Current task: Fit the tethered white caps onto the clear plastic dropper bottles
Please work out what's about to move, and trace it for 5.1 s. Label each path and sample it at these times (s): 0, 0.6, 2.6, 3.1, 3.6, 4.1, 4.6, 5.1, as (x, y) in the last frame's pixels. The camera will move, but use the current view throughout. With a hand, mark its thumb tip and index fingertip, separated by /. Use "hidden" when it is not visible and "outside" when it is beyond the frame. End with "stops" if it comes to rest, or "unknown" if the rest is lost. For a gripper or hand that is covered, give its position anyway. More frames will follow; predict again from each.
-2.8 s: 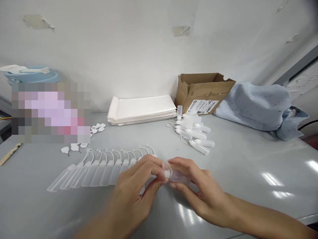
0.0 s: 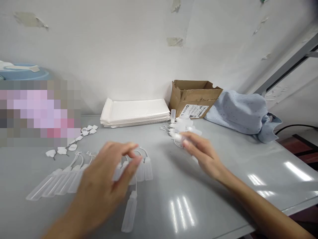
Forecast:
clear plastic dropper bottle: (130, 212) (130, 212) (130, 212) (130, 212) (130, 212) (132, 216) (160, 171) (161, 177)
white needle-tip cap: hidden hidden hidden hidden hidden (89, 137) (145, 155) (153, 164)
left hand: (137, 160)/(139, 149) (72, 132)/(73, 133) (82, 139)/(86, 136) (83, 138)/(86, 136) (87, 138)/(90, 135) (101, 139)/(102, 133) (144, 158)/(146, 144) (153, 170)/(154, 160)
right hand: (184, 141)/(175, 139) (174, 160)/(168, 151) unknown

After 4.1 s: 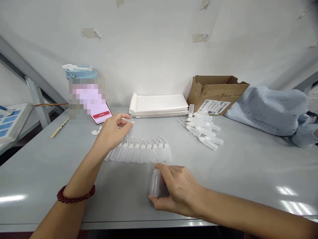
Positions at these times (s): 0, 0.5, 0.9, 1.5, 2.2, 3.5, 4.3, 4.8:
clear plastic dropper bottle: (156, 183) (180, 153) (181, 157) (181, 158) (181, 166) (181, 162) (184, 160) (190, 158)
white needle-tip cap: (124, 121) (169, 137) (175, 146) (175, 149) (176, 152) (175, 149) (176, 149) (178, 153)
left hand: (133, 124)/(132, 119) (169, 139)/(169, 129) (175, 150)/(175, 143) (176, 151)/(176, 149) (178, 150)/(177, 151) (175, 148)/(175, 143) (179, 150)/(180, 149) (179, 151)/(182, 154)
right hand: (152, 196)/(155, 172) (181, 160)/(177, 140) (184, 166)/(179, 144) (188, 165)/(178, 149) (187, 177)/(177, 158) (186, 170)/(179, 152) (186, 172)/(182, 150) (186, 164)/(183, 156)

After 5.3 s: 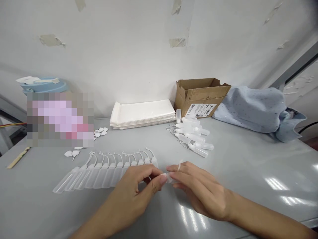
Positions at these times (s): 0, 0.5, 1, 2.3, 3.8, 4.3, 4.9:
clear plastic dropper bottle: (172, 178) (178, 175) (176, 174) hidden hidden hidden hidden
clear plastic dropper bottle: (155, 163) (155, 163) (155, 163) (155, 163) (168, 170) (168, 177) (168, 180)
white needle-tip cap: hidden hidden hidden hidden (153, 162) (158, 168) (157, 173)
left hand: (165, 175)/(163, 191) (165, 179)/(168, 179) (166, 178)/(167, 186) (102, 137)/(105, 133) (157, 166)/(156, 162) (163, 170)/(164, 168) (162, 177)/(165, 175)
right hand: (180, 183)/(169, 176) (179, 178)/(170, 171) (178, 176)/(168, 167) (171, 167)/(165, 160) (175, 177)/(161, 161) (177, 183)/(161, 166) (179, 186)/(161, 170)

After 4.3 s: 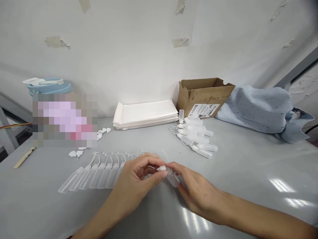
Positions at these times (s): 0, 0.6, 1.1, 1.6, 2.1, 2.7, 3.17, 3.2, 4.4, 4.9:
clear plastic dropper bottle: (172, 178) (173, 181) (177, 176) (179, 175) (183, 178) (184, 176) (183, 178) stops
white needle-tip cap: (162, 169) (161, 174) (165, 173) (167, 175) (170, 177) (171, 172) (171, 175) (171, 176) (173, 179) (170, 179)
left hand: (167, 171)/(168, 169) (166, 178)/(170, 176) (168, 174)/(168, 174) (170, 174)/(170, 175) (164, 177)/(175, 186) (171, 177)/(169, 187) (172, 176)/(173, 188) (172, 176)/(173, 187) (174, 182)/(176, 185) (171, 181)/(175, 178)
right hand: (181, 185)/(166, 167) (184, 187)/(165, 171) (187, 184)/(170, 172) (184, 183)/(173, 175) (172, 187)/(174, 176) (172, 183)/(177, 174) (173, 186)/(176, 176) (173, 185)/(176, 176) (172, 189)/(175, 180) (174, 186)/(176, 178)

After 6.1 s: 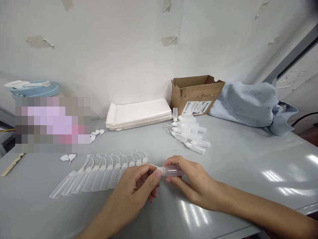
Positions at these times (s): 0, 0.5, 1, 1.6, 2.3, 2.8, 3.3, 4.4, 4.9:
clear plastic dropper bottle: (173, 171) (176, 173) (172, 172) (177, 152) hidden hidden hidden hidden hidden
white needle-tip cap: (160, 171) (162, 174) (160, 172) (165, 152) hidden hidden hidden hidden hidden
clear plastic dropper bottle: (146, 161) (146, 161) (146, 161) (146, 161) (146, 161) (146, 161) (147, 168) (161, 168) (163, 168)
left hand: (163, 170)/(162, 189) (160, 179)/(163, 187) (161, 168)/(156, 191) (150, 164)/(153, 162) (66, 151)/(65, 153) unknown
right hand: (170, 178)/(165, 169) (167, 183)/(166, 178) (169, 180)/(166, 169) (174, 152)/(170, 154) (187, 127)/(187, 117) (151, 170)/(146, 153) (144, 197)/(140, 159) (174, 180)/(149, 162) (168, 171)/(154, 164)

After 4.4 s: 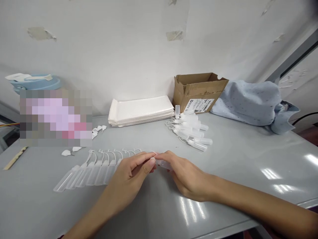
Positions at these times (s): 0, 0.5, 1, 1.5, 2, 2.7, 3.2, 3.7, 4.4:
clear plastic dropper bottle: (163, 164) (166, 164) (169, 166) (171, 167) (171, 170) (173, 173) (172, 172) (168, 162) (169, 165)
white needle-tip cap: (153, 160) (156, 165) (159, 167) (160, 166) (161, 167) (161, 170) (160, 169) (155, 161) (156, 165)
left hand: (156, 161)/(163, 158) (160, 166)/(161, 165) (163, 168)/(162, 167) (161, 163)/(162, 165) (157, 168)/(169, 164) (162, 169)/(163, 179) (162, 168)/(166, 175) (154, 161)/(158, 165) (157, 163)/(164, 169)
right hand: (176, 176)/(153, 157) (171, 167)/(157, 160) (170, 175)/(160, 163) (167, 173)/(161, 165) (164, 162)/(168, 164) (166, 179)/(166, 174) (163, 177)/(164, 167) (167, 169)/(162, 162) (171, 172)/(160, 161)

